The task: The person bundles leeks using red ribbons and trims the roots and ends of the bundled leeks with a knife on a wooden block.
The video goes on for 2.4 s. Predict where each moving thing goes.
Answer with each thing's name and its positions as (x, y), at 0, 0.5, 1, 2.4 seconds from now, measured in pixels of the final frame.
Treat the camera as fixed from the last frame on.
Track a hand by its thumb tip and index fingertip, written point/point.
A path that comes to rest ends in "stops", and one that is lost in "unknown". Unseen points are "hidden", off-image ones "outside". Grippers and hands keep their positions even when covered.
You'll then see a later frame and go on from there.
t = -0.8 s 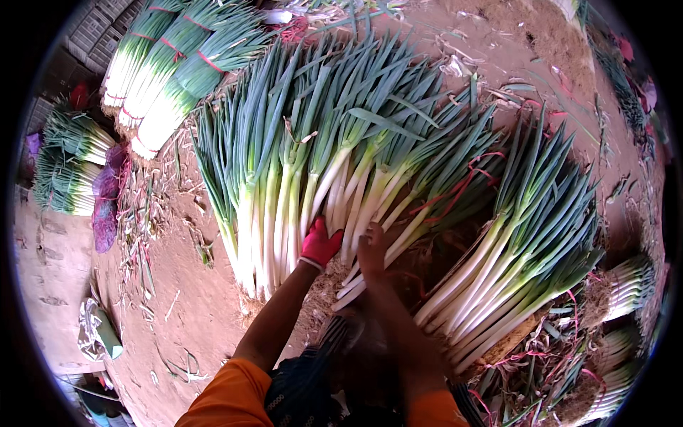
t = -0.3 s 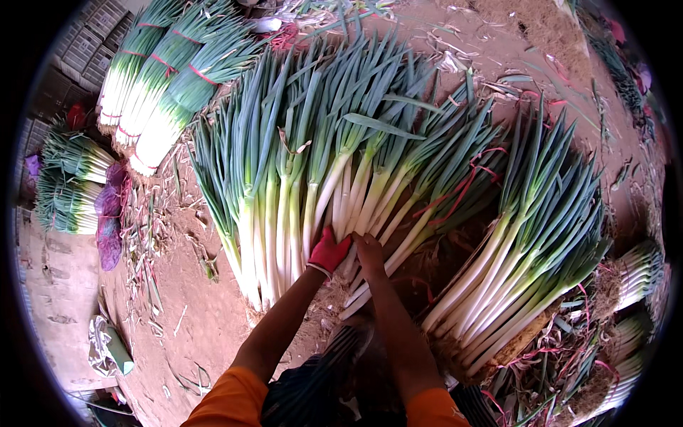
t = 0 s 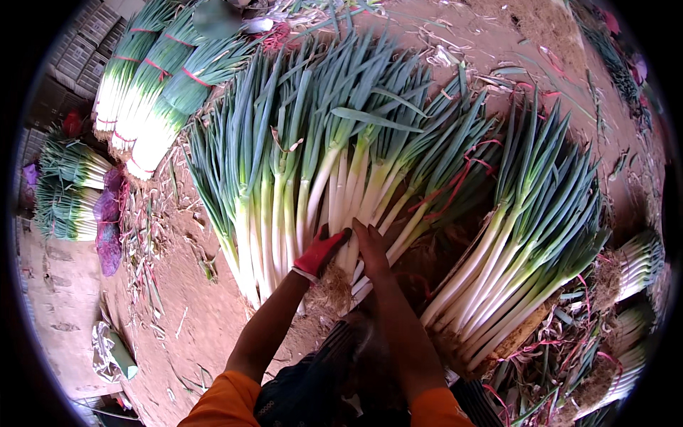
bunch of loose leeks: (366, 174) (354, 221) (350, 200) (536, 271)
left hand: (347, 235)/(337, 224) (333, 308)/(345, 307) (297, 310)/(311, 307) (471, 347)/(462, 334)
right hand: (355, 225)/(353, 229) (339, 293)/(342, 283) (354, 218)/(332, 213) (492, 288)/(526, 275)

